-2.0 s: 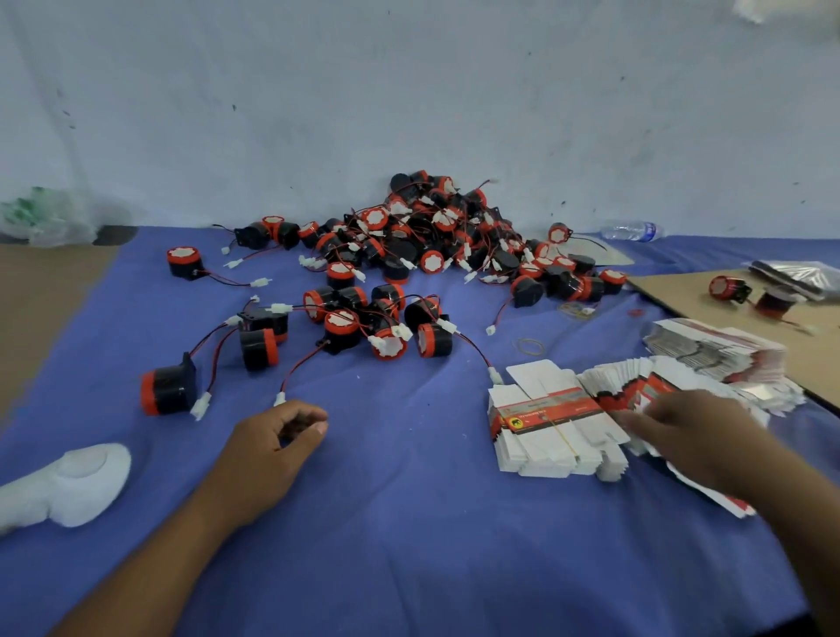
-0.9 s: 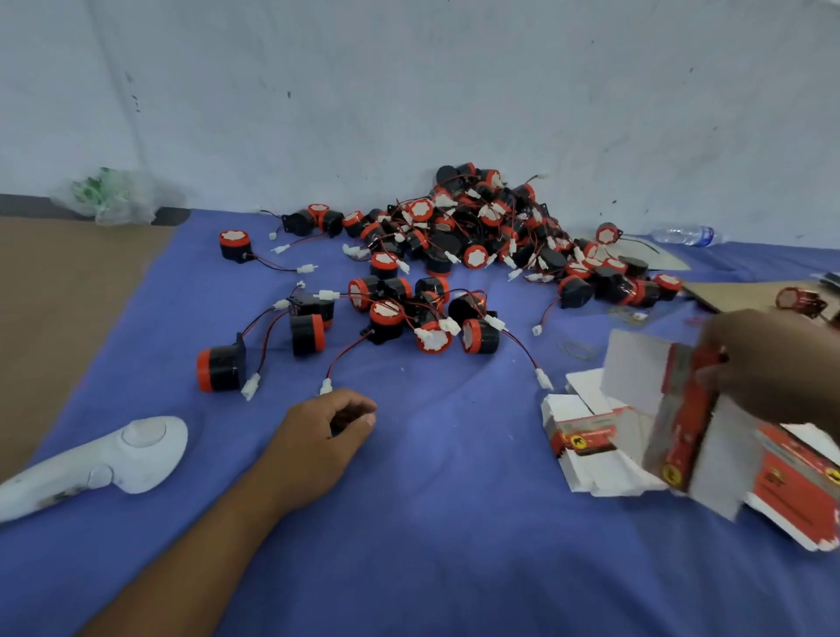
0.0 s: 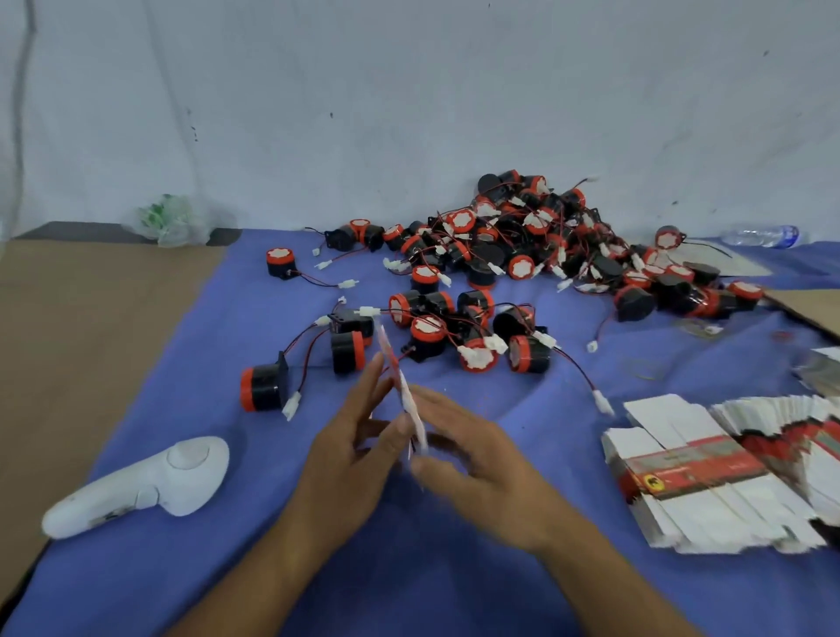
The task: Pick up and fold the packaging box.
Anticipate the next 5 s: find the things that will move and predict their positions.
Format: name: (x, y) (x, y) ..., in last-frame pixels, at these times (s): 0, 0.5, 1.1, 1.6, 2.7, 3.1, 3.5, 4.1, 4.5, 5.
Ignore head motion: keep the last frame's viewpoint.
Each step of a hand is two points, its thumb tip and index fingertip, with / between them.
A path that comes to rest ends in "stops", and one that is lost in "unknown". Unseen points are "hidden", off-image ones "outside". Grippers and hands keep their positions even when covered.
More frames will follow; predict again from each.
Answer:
red and white packaging box: (404, 394) (418, 403) (460, 423) (445, 435) (436, 451) (408, 462) (438, 423) (418, 436) (414, 448) (422, 449)
left hand: (417, 417)/(383, 347) (406, 453)/(390, 354) (411, 443)/(432, 371) (402, 443)/(415, 360) (437, 426)/(434, 398) (379, 406)/(408, 373) (518, 507)/(416, 360) (473, 472)/(417, 380) (460, 462)/(432, 402) (426, 437)/(436, 436)
right hand: (406, 452)/(388, 405) (414, 447)/(407, 412) (498, 374)/(496, 381) (446, 438)/(434, 373) (449, 417)/(428, 393) (401, 444)/(392, 398) (447, 396)/(422, 417) (430, 410)/(395, 436) (411, 422)/(392, 406) (403, 452)/(399, 417)

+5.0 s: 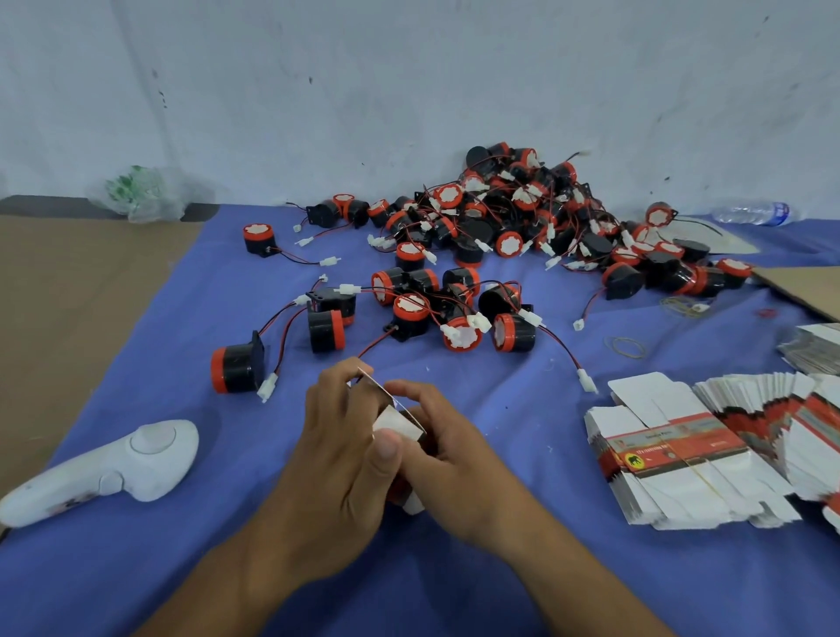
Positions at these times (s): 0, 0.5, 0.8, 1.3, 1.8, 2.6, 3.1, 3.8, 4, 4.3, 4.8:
red and white packaging box: (396, 431) (392, 428) (412, 438) (394, 420) (399, 411) (399, 429) (404, 435) (414, 421) (418, 416) (414, 426) (417, 402)
left hand: (397, 419)/(412, 417) (428, 456)/(383, 328) (426, 456)/(401, 350) (428, 441)/(384, 339) (425, 454)/(404, 371) (441, 489)/(402, 365) (439, 469)/(403, 378) (389, 444)/(397, 366) (403, 446)/(412, 381) (390, 424)/(397, 385) (442, 459)/(412, 352)
right hand: (377, 434)/(373, 397) (405, 406)/(381, 411) (407, 387)/(369, 400) (402, 420)/(373, 388) (407, 400)/(385, 359) (404, 408)/(381, 388) (412, 398)/(381, 395) (402, 450)/(380, 383) (422, 469)/(388, 371) (408, 477)/(399, 389) (428, 387)/(411, 357)

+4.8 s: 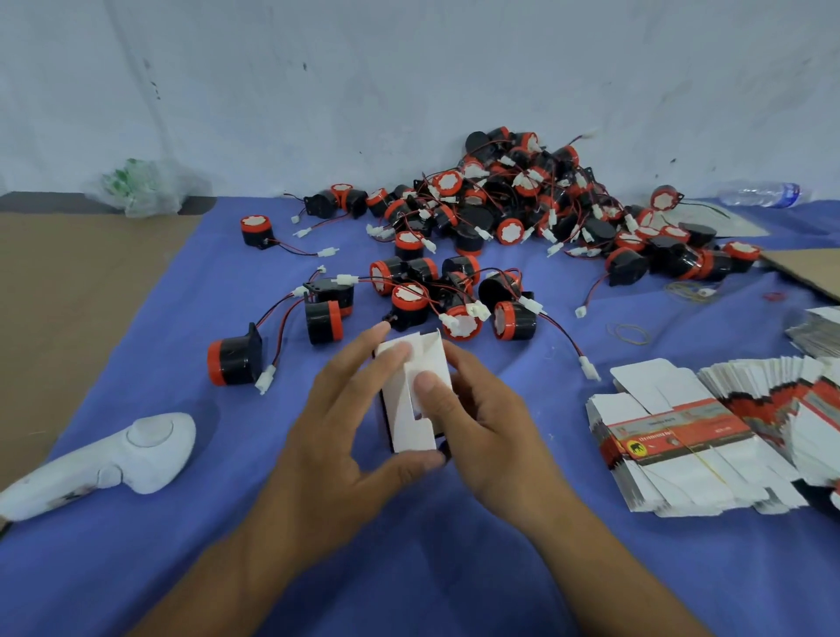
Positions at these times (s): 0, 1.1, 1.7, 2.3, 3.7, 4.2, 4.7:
red and white packaging box: (412, 391) (393, 420) (387, 422) (390, 423) (392, 419) stops
left hand: (438, 449)/(406, 341) (414, 463)/(410, 361) (415, 463)/(403, 364) (414, 468)/(390, 363) (408, 462)/(384, 354) (414, 456)/(387, 353) (418, 460)/(389, 351)
right hand: (423, 376)/(407, 347) (433, 404)/(429, 397) (405, 404)/(408, 338) (410, 408)/(407, 332) (413, 394)/(411, 339) (427, 376)/(413, 324) (422, 376)/(385, 360)

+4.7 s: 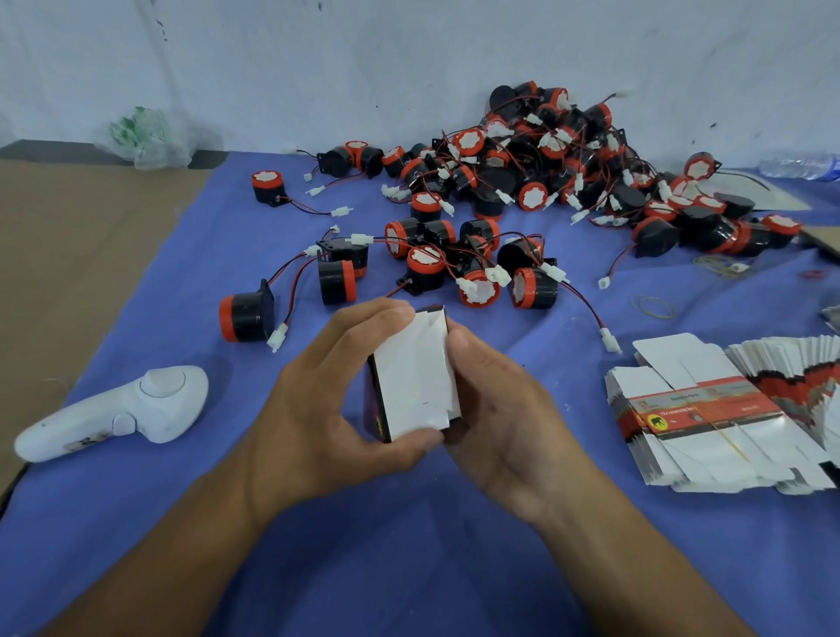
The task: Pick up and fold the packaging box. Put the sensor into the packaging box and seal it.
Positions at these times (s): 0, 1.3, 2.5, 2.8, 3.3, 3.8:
red and white packaging box: (412, 374) (420, 373) (428, 382) (429, 381) (415, 386) (421, 389)
black and orange wired sensor: (534, 288) (534, 288) (646, 229) (547, 274) (437, 349) (420, 368)
left hand: (434, 421)/(408, 308) (395, 366)/(375, 346) (428, 411)/(397, 364) (426, 413)/(401, 367) (428, 406)/(434, 353) (384, 348)/(399, 366)
right hand: (442, 336)/(402, 319) (470, 348)/(470, 341) (695, 201)/(628, 208) (578, 245)/(531, 249) (465, 377)/(426, 341) (440, 369)/(418, 352)

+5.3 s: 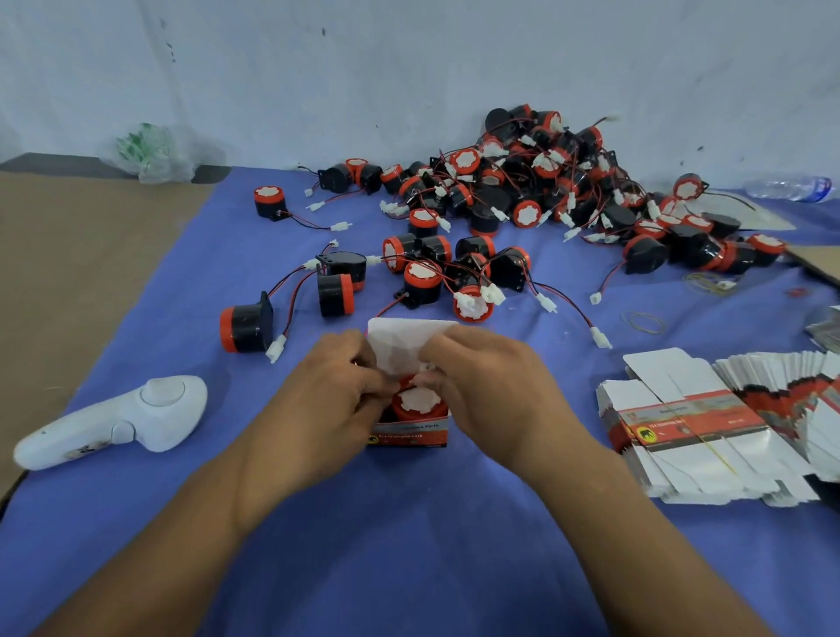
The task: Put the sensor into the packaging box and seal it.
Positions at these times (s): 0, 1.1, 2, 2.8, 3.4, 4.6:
red and white packaging box: (409, 414) (412, 393) (432, 396) (430, 402) stops
left hand: (382, 398)/(404, 390) (404, 393)/(374, 339) (420, 398)/(415, 329) (406, 394)/(419, 354) (409, 411)/(407, 335) (401, 392)/(413, 388)
right hand: (425, 375)/(433, 369) (400, 412)/(386, 404) (435, 387)/(450, 332) (442, 393)/(433, 364) (437, 387)/(419, 365) (439, 379)/(416, 373)

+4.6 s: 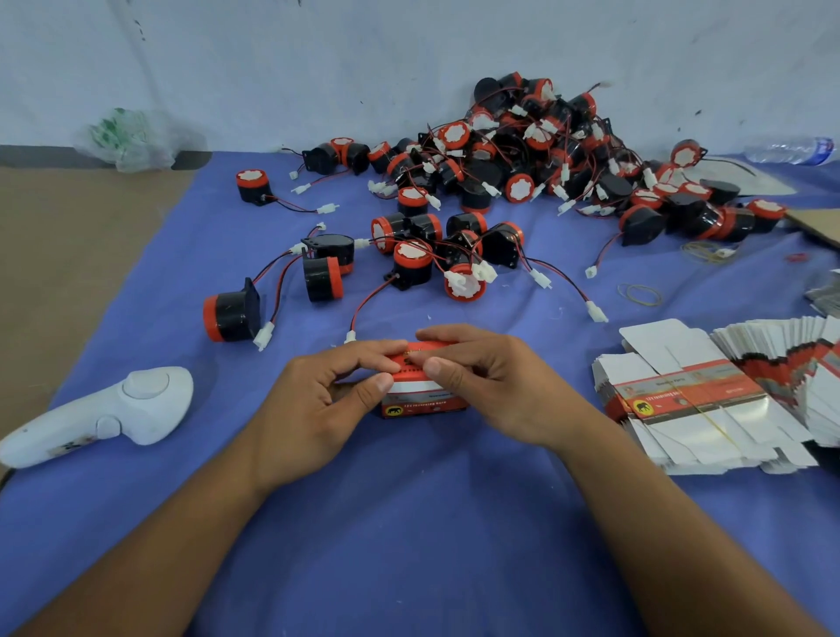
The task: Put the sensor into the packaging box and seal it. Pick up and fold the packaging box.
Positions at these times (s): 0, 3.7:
red and white packaging box: (690, 391) (814, 384)
left hand: (390, 375)/(403, 371) (412, 398)/(416, 396)
right hand: (429, 360)/(406, 355) (819, 334)/(829, 329)

